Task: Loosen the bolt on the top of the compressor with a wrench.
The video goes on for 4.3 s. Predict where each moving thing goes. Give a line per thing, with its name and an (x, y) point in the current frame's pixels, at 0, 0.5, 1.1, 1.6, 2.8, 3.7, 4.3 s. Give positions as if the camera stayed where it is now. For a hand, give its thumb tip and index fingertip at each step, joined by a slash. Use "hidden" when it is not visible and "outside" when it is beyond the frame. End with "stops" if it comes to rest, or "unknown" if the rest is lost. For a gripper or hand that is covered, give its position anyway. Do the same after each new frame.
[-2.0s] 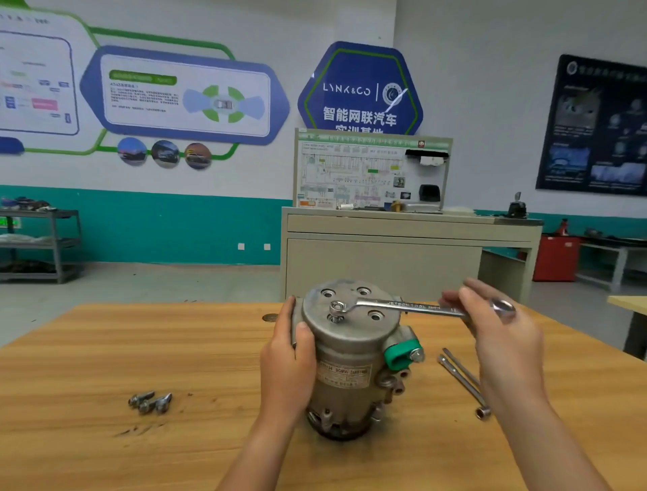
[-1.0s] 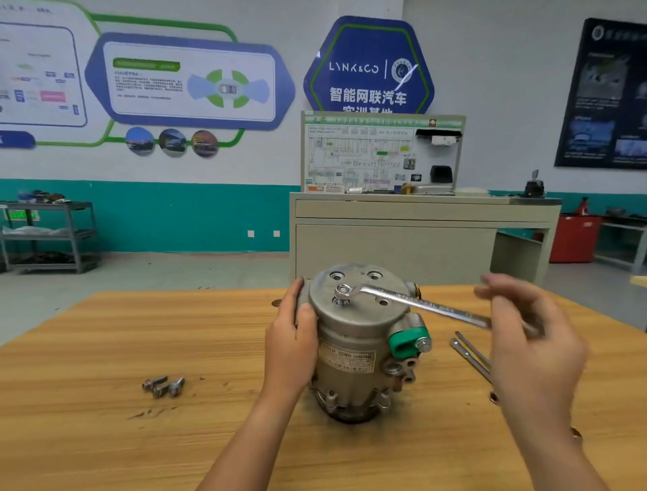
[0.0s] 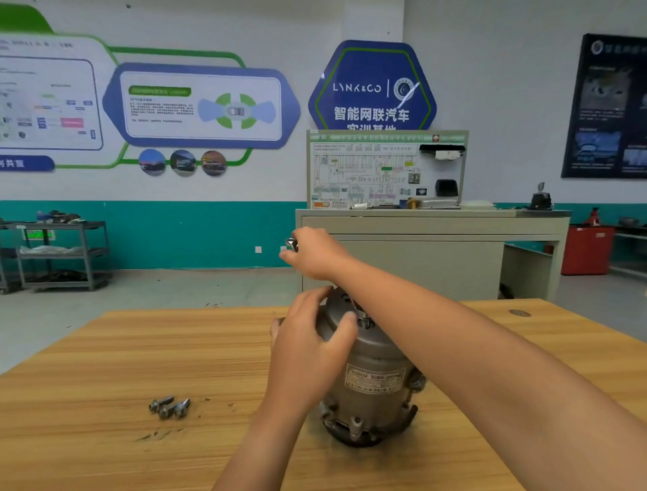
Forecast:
metal compressor with pulley: (372, 368) (382, 377) (384, 379) (374, 364) (367, 367) (369, 361) (346, 357)
silver offset ring wrench: (293, 245) (255, 238) (217, 261) (464, 333) (456, 347) (499, 415) (486, 405)
short steel bolt: (365, 321) hidden hidden (194, 342) (150, 420) stops
left hand: (353, 314)/(353, 287) (386, 313)/(385, 317) (383, 314)/(383, 324) (204, 341)/(210, 332) (331, 336)/(321, 293) (343, 327)/(338, 301) (304, 336)/(299, 314)
right hand: (282, 249)/(291, 250) (245, 234)/(250, 238) (208, 255)/(197, 226) (427, 321)/(440, 342) (420, 330)/(435, 365) (430, 348)/(432, 335) (377, 369)/(383, 339)

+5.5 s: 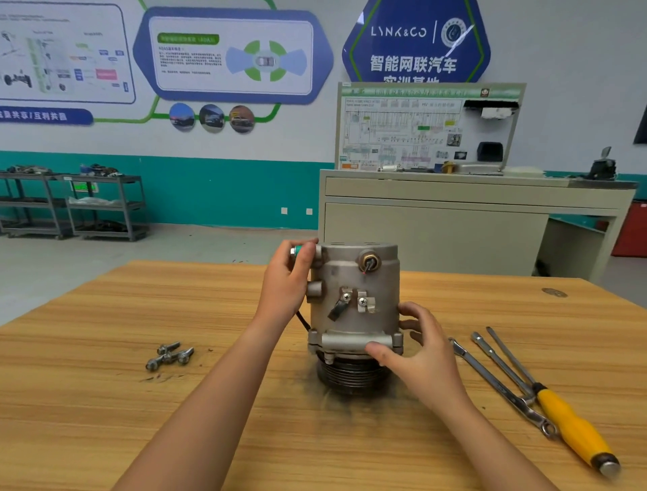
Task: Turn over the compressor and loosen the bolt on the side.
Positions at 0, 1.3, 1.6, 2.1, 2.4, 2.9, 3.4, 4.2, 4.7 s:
metal compressor with pulley: (353, 312) (351, 326) (350, 315) (341, 298) (339, 298) (338, 303) (332, 304) stops
left hand: (310, 240)/(319, 241) (301, 238)/(329, 246) (304, 229)/(324, 244) (300, 230)/(310, 238) (299, 232)/(311, 238) (308, 237)/(322, 244) (289, 242)/(297, 253) (298, 301)/(301, 274) (296, 284)/(310, 273)
right hand: (364, 349)/(392, 299) (365, 374)/(397, 284) (357, 334)/(388, 275) (358, 292)/(371, 266) (352, 286)/(360, 269) (354, 280)/(350, 285) (351, 271)/(351, 280) (358, 313)/(362, 275) (359, 300)/(361, 275)

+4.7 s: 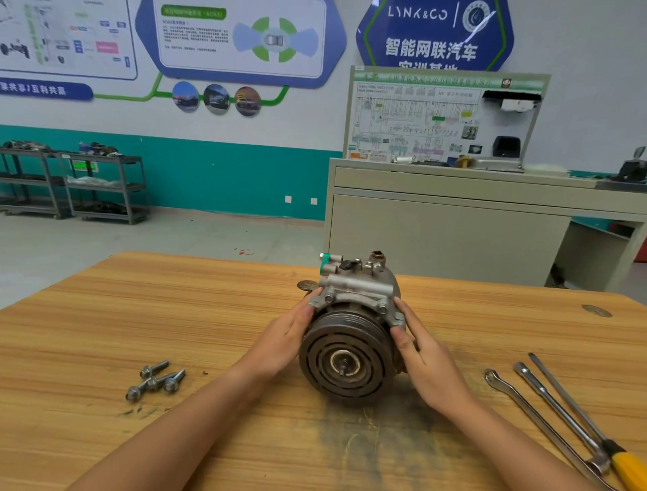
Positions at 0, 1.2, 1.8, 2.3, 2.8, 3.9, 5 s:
metal compressor with pulley: (351, 326) (359, 378) (369, 346) (367, 345) (359, 362) (358, 370) (358, 379)
silver offset ring wrench: (545, 425) (545, 425) (545, 425) (545, 425) (545, 425) (528, 385) (452, 313)
left hand: (311, 301)/(327, 286) (310, 320)/(302, 370) (326, 284)/(328, 331) (322, 279)/(323, 323) (308, 294)/(317, 345) (314, 328)/(298, 312) (318, 334)/(301, 318)
right hand: (391, 327)/(390, 292) (435, 330)/(418, 362) (420, 301)/(400, 327) (426, 314)/(414, 331) (434, 324)/(411, 364) (529, 390)/(488, 340) (478, 322)/(454, 311)

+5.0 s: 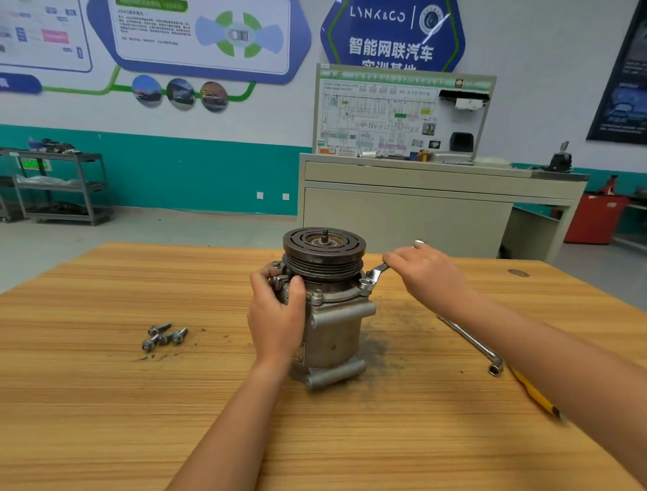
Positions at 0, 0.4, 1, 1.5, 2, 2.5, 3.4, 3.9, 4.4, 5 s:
silver offset ring wrench: (392, 262) (445, 258) (449, 260) (449, 267) (446, 300) (445, 294) (393, 257) (419, 293) (430, 308) (452, 287)
right hand: (412, 269)/(395, 262) (448, 245)/(428, 237) (444, 250)/(426, 236) (450, 261)/(424, 262) (420, 288)/(416, 242) (424, 287)/(384, 251) (407, 269)/(391, 262) (418, 291)/(402, 251) (411, 298)/(385, 257) (418, 277)/(407, 272)

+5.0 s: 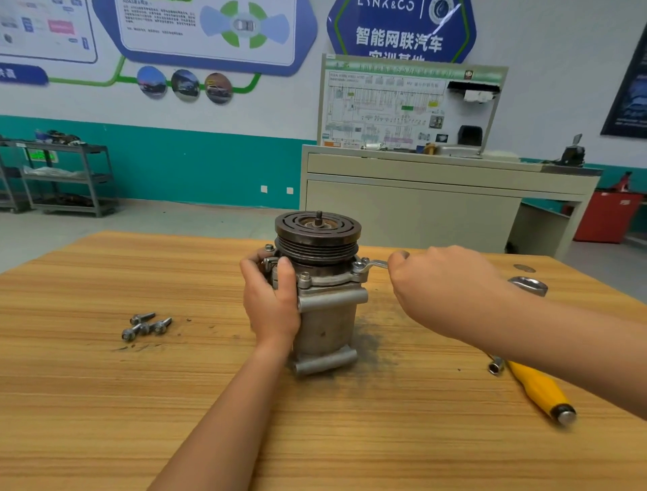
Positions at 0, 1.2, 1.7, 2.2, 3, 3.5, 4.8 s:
silver offset ring wrench: (445, 274) (377, 245) (407, 272) (429, 279) (413, 224) (433, 279) (445, 283)
left hand: (282, 260)/(272, 254) (280, 247)/(276, 245) (279, 247)/(276, 244) (278, 244)/(276, 244) (276, 245)/(277, 245) (277, 245)/(279, 245) (276, 244)/(271, 239)
right hand: (412, 266)/(400, 261) (397, 250)/(377, 244) (409, 273)/(381, 242) (397, 276)/(379, 265) (408, 240)/(400, 220) (409, 273)/(386, 260) (416, 277)/(396, 251)

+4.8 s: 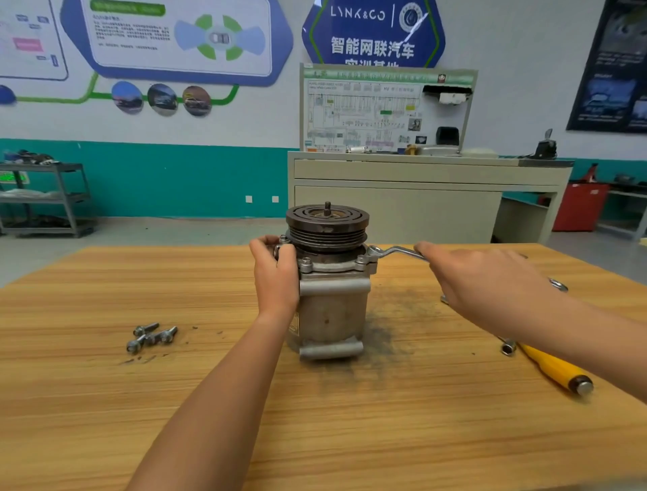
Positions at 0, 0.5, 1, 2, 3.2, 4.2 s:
silver offset ring wrench: (460, 265) (452, 259) (377, 236) (398, 260) (464, 264) (422, 279)
right hand: (431, 263)/(408, 238) (403, 265)/(405, 259) (397, 234)/(379, 228) (438, 268)/(407, 258) (432, 260)/(411, 244) (399, 270)/(383, 250)

